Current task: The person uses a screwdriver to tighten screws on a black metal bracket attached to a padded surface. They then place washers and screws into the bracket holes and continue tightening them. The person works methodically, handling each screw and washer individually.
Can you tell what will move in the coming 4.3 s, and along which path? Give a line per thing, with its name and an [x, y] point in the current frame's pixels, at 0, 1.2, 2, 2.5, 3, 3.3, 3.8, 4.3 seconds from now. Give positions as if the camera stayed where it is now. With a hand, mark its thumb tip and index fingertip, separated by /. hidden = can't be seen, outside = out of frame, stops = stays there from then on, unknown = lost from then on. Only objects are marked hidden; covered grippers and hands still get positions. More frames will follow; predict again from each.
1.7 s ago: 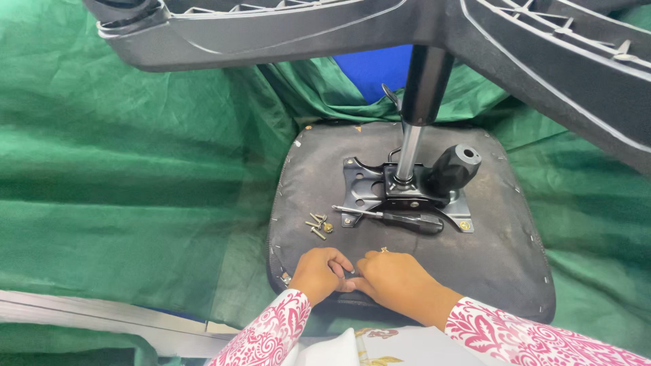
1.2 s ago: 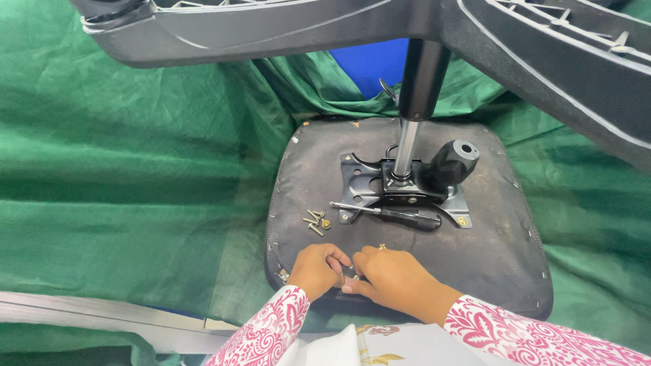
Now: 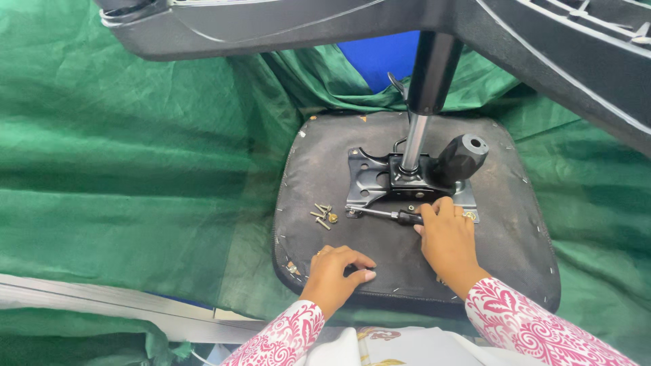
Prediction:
black-handled screwdriver: [404, 218] [388, 239] [380, 235] [374, 234] stops
left hand: [371, 277]/[371, 266] [367, 279]/[363, 264] [363, 279]/[360, 267] [364, 277]/[360, 269] [365, 278]/[358, 271] [363, 277]/[360, 270] [369, 279]/[362, 271] [366, 275]/[366, 269]
right hand: [417, 229]/[422, 213] [374, 255]/[382, 223] [366, 248]/[376, 213] [359, 247]/[368, 215] [354, 241]/[371, 202] [368, 239]/[352, 202] [352, 242]/[371, 204] [370, 239]/[365, 200]

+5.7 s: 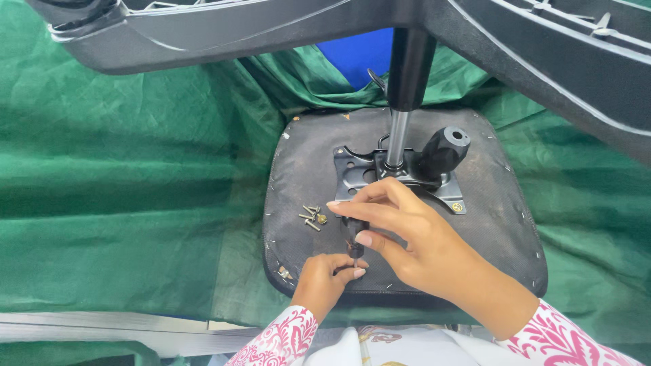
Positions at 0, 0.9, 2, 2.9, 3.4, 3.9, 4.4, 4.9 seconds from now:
black-handled screwdriver: [356, 234] [360, 237] [345, 234] [374, 236] [376, 234] [376, 229] [368, 240] [371, 237]
right hand: [366, 244]/[338, 209] [356, 255]/[342, 218] [367, 247]/[335, 201] [361, 241]/[353, 224] [356, 232]/[371, 213] [364, 239]/[367, 208] [371, 261]/[348, 238] [353, 258]/[351, 222]

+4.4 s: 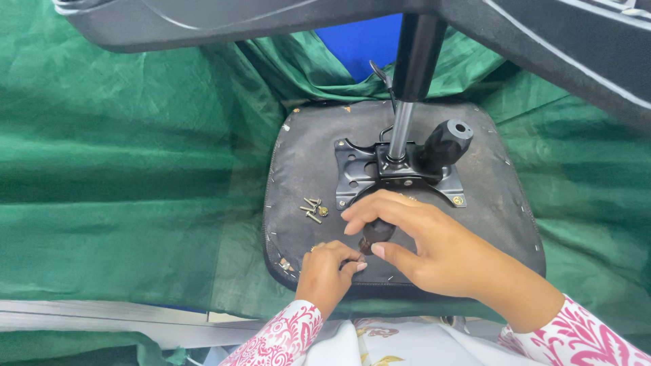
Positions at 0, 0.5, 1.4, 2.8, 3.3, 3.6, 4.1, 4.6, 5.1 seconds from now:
black-handled screwdriver: [373, 234] [376, 231] [383, 230] [386, 232] [375, 243] [381, 230] [378, 228] [384, 230] [384, 225]
right hand: [376, 254]/[354, 231] [358, 252]/[356, 215] [392, 249]/[359, 226] [380, 247]/[370, 213] [367, 231]/[390, 223] [381, 244]/[370, 220] [375, 251]/[353, 217] [376, 217]/[408, 216] [371, 220]/[401, 198]

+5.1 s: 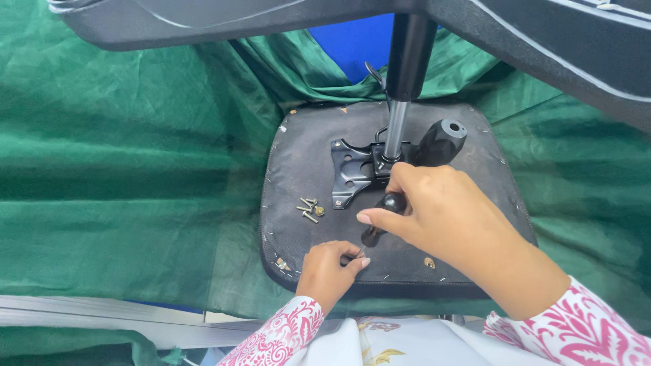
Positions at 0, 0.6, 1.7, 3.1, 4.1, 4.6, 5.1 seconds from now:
black-handled screwdriver: [380, 222] [373, 224] [363, 226] [376, 241] [375, 228] [374, 238] [374, 239]
right hand: [367, 217]/[397, 195] [363, 241]/[368, 203] [369, 244]/[351, 217] [387, 258]/[374, 225] [372, 236]/[386, 212] [387, 254]/[375, 231] [368, 256]/[372, 223]

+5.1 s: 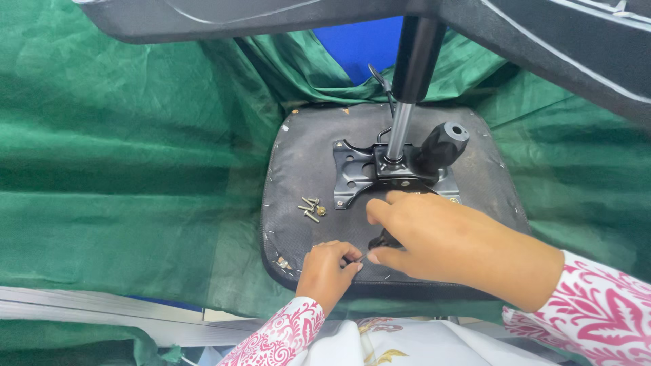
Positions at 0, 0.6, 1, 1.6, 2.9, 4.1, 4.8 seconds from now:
black-handled screwdriver: [381, 241] [373, 245] [381, 239] [391, 240] [369, 247] [374, 233] [379, 242]
right hand: [375, 258]/[379, 224] [361, 224]/[394, 228] [398, 256]/[386, 233] [398, 265]/[387, 221] [361, 233]/[384, 222] [375, 243]/[371, 224] [380, 243]/[377, 233]

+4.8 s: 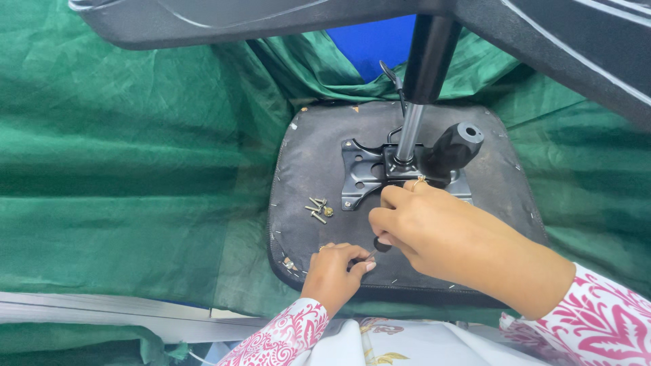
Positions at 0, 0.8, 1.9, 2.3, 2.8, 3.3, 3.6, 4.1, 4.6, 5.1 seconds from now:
black-handled screwdriver: [384, 243] hidden [384, 245] [379, 239] [379, 239] [379, 240] [380, 240] [370, 247] [374, 242] [373, 238]
right hand: [385, 244]/[382, 234] [382, 252]/[397, 242] [404, 264]/[389, 235] [383, 257]/[379, 232] [381, 274]/[361, 249] [363, 244]/[377, 235] [392, 244]/[369, 218] [355, 235]/[374, 224] [368, 240]/[380, 220] [384, 251]/[375, 231]

